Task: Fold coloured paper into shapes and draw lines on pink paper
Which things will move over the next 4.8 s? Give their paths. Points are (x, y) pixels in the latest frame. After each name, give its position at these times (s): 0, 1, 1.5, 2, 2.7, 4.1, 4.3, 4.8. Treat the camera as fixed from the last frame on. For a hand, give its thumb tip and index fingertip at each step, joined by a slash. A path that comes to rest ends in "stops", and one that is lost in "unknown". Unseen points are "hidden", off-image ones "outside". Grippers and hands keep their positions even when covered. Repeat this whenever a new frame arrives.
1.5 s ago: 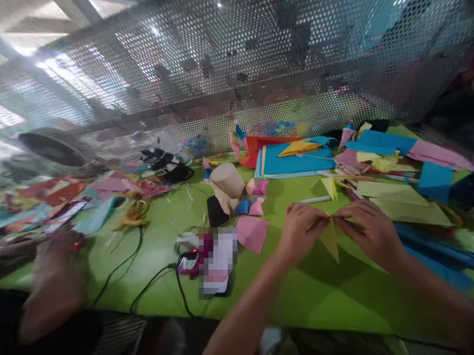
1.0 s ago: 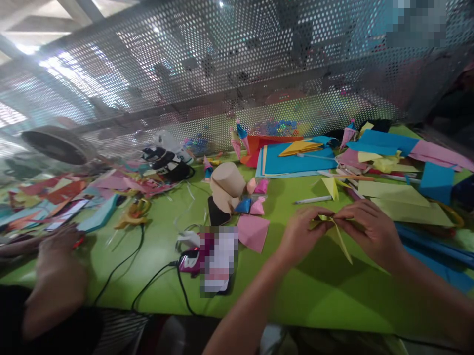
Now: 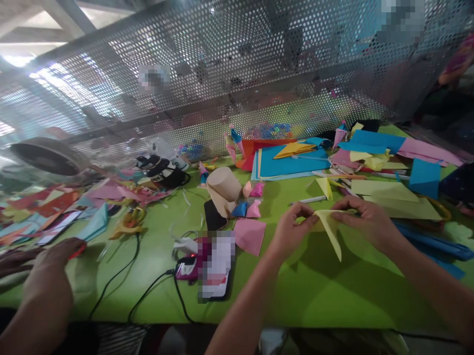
folded yellow paper triangle: (328, 226) (324, 213) (318, 216) (317, 216) (316, 215) (327, 229) stops
left hand: (317, 216)/(313, 218) (321, 216)/(325, 211) (304, 205)/(305, 207) (303, 205)/(303, 207) (303, 204)/(302, 207) (319, 219)/(320, 218) (321, 220)/(322, 220) (323, 222)/(325, 218)
right hand: (331, 213)/(332, 212) (331, 217)/(322, 215) (345, 206)/(343, 196) (332, 211)/(330, 203) (342, 203)/(334, 198) (338, 208)/(337, 205) (329, 219)/(330, 214) (329, 217)/(327, 219)

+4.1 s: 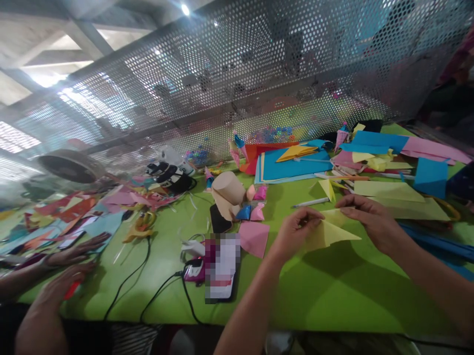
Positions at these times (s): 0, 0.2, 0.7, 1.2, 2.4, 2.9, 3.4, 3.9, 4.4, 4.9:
folded yellow paper triangle: (330, 231) (331, 232) (332, 233) (331, 234) (336, 237) (325, 227) (317, 221) (316, 218) (318, 223) (324, 226)
left hand: (321, 220)/(322, 220) (322, 221)/(324, 222) (325, 223)/(327, 219) (328, 222)/(327, 216) (334, 222)/(334, 214) (318, 211)/(316, 216) (309, 207)/(308, 212) (300, 204)/(301, 209) (312, 210)/(313, 213) (321, 216)/(323, 219)
right hand: (339, 209)/(338, 206) (330, 220)/(332, 216) (330, 218)/(329, 221) (329, 220)/(327, 221) (329, 220)/(328, 223) (328, 218)/(330, 225) (330, 220)/(339, 222) (338, 205)/(331, 207) (328, 219)/(332, 225) (328, 220)/(331, 226)

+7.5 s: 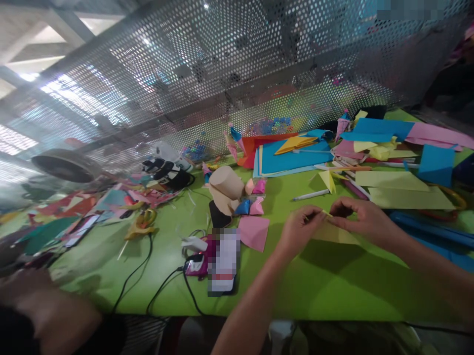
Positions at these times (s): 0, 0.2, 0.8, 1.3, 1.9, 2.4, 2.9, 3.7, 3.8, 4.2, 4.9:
folded yellow paper triangle: (333, 231) (329, 229) (322, 226) (322, 222) (317, 219) (315, 212) (320, 215) (322, 216) (320, 217) (320, 211) (339, 218)
left hand: (325, 214)/(326, 219) (324, 213)/(325, 216) (315, 208)/(313, 214) (313, 205)/(310, 212) (316, 205)/(314, 208) (307, 200)/(307, 206) (313, 203)/(313, 207) (313, 206)/(311, 214) (315, 206)/(312, 215) (317, 209)/(313, 217) (321, 215)/(327, 227)
right hand: (328, 220)/(331, 219) (328, 216)/(332, 220) (328, 218)/(330, 222) (336, 202)/(330, 208) (328, 215)/(336, 218) (343, 196)/(335, 202) (334, 210)/(336, 211) (332, 206)/(325, 210) (329, 213)/(328, 216) (330, 213)/(332, 215) (338, 203)/(341, 205)

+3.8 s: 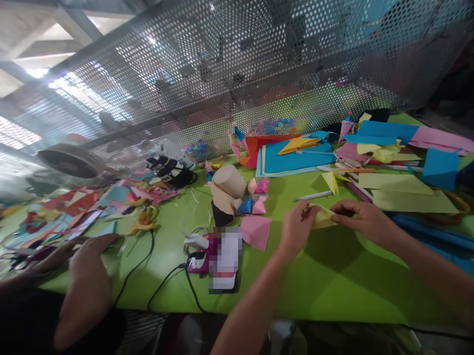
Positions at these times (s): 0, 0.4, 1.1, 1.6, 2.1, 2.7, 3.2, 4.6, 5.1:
folded yellow paper triangle: (324, 217) (323, 212) (342, 219) (333, 213) (313, 200) stops
left hand: (318, 206)/(315, 215) (321, 209)/(317, 217) (325, 216)/(331, 228) (329, 209)/(328, 209) (317, 202)/(315, 205) (311, 199)/(309, 205) (313, 200)/(311, 206) (319, 203)/(315, 206) (310, 198)/(310, 206)
right hand: (332, 214)/(331, 217) (334, 214)/(336, 216) (342, 204)/(345, 206) (343, 201)/(346, 202) (326, 219)/(337, 225) (329, 211)/(328, 221) (330, 213)/(328, 218) (328, 212)/(330, 224) (325, 216)/(333, 227)

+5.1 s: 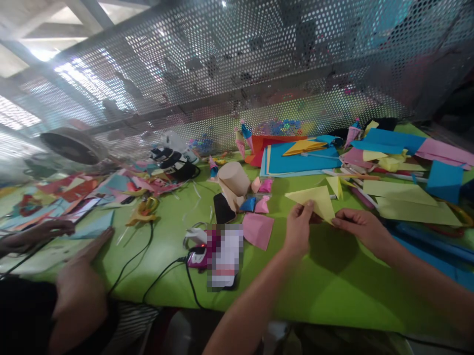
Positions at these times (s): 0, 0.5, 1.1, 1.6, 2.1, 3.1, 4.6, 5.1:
folded yellow paper triangle: (315, 200) (331, 219) (340, 237) (340, 237) (340, 238) (342, 241) (330, 216) (329, 222)
left hand: (316, 201)/(315, 208) (329, 214)/(330, 220) (338, 229)/(335, 239) (336, 230)/(336, 237) (335, 231)/(332, 239) (339, 236)/(334, 244) (329, 216)/(332, 217) (330, 212)/(335, 216)
right hand: (330, 220)/(337, 231) (339, 215)/(340, 216) (338, 214)/(338, 221) (340, 213)/(346, 208) (340, 213)/(343, 214) (346, 206)/(347, 210) (341, 213)/(336, 206) (344, 213)/(341, 211)

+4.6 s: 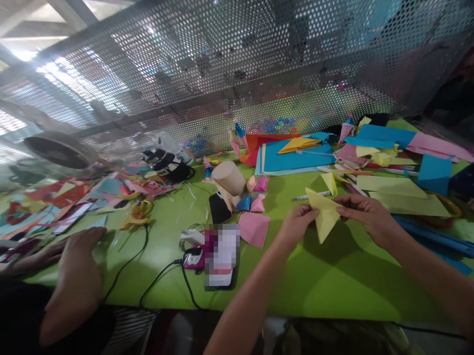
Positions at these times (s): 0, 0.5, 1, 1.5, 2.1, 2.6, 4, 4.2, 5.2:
folded yellow paper triangle: (324, 212) (323, 218) (323, 217) (324, 210) (324, 207) (325, 206) (326, 204) (326, 202) (331, 205)
right hand: (334, 209)/(330, 202) (337, 209)/(334, 207) (338, 210)/(335, 208) (336, 207)/(332, 200) (340, 201)/(338, 204) (339, 202)/(340, 206) (339, 203)/(339, 209) (341, 203)/(339, 205) (335, 206)/(338, 210)

